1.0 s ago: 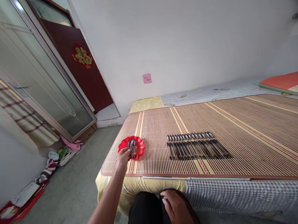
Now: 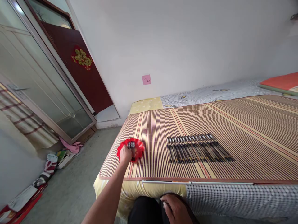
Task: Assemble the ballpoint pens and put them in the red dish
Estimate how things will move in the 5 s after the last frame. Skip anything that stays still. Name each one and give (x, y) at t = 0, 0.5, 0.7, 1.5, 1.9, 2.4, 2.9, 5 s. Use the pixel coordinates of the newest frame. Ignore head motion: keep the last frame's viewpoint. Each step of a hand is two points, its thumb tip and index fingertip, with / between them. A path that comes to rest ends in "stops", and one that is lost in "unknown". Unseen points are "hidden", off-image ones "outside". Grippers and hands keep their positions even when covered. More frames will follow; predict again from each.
clear pen barrel with black grip: (169, 154) (169, 154) (169, 154) (169, 154) (169, 154) (169, 154) (168, 152) (155, 153)
left hand: (131, 146)/(129, 147) (124, 160)/(124, 168) (145, 192)/(143, 203) (154, 205)/(156, 200) (172, 173)/(170, 156) (175, 164)/(172, 151) (175, 163)/(171, 152) (161, 163)/(160, 168)

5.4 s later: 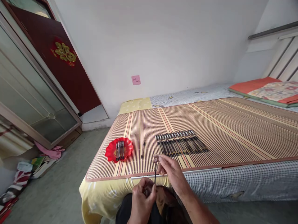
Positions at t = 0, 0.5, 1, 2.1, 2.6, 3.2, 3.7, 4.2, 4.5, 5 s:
clear pen barrel with black grip: (143, 150) (143, 150) (143, 150) (153, 186) (154, 189) (158, 190) (160, 190) (161, 193) (162, 195) (161, 200)
black pen refill with silver tip: (156, 171) (158, 176) (166, 176) (183, 167) (183, 167) (169, 175) (162, 177) hidden hidden hidden
left hand: (156, 184)/(153, 189) (157, 186)/(155, 191) (152, 165)/(151, 167) (148, 193)/(150, 196) (148, 194)/(151, 196) (150, 198)/(153, 199) (156, 206)/(157, 208) (159, 213)/(160, 212) (160, 216)/(161, 217) (160, 221)/(164, 222)
right hand: (160, 157)/(154, 158) (158, 163)/(156, 165) (166, 163)/(166, 166) (197, 160)/(194, 157) (195, 162)/(192, 159) (174, 168)/(170, 164) (167, 166)/(158, 163) (163, 170)/(164, 175) (162, 170)/(161, 175) (163, 176)/(157, 177)

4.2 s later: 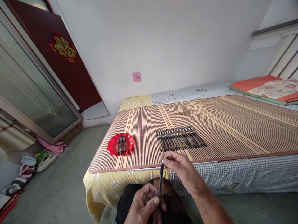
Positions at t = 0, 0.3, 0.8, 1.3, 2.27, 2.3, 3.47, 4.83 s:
clear pen barrel with black grip: (161, 179) (162, 181) (161, 184) (159, 182) (161, 183) (161, 183) (155, 182) hidden
left hand: (159, 197)/(159, 197) (159, 200)/(160, 202) (159, 204)/(163, 205) (160, 203)/(157, 199) (160, 204)/(158, 202) (160, 204)/(158, 201) (160, 195)/(154, 199) unknown
right hand: (163, 160)/(164, 164) (162, 160)/(161, 165) (162, 165)/(157, 166) (161, 163)/(158, 162) (162, 160)/(156, 163) (162, 161)/(157, 164) (155, 161)/(157, 168) (158, 130)/(156, 128)

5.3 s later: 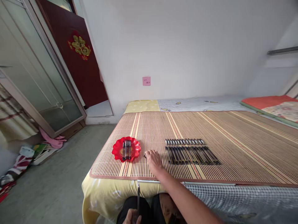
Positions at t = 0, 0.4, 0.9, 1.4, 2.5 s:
clear pen barrel with black grip: hidden hidden (159, 213) (162, 213) (156, 222)
clear and black pen cap: (145, 156) (183, 192) (187, 183) (174, 198) (162, 204)
right hand: (150, 157)/(146, 157) (181, 194)/(178, 191) (189, 181)/(184, 173) (174, 195)/(168, 188) (162, 201)/(157, 192)

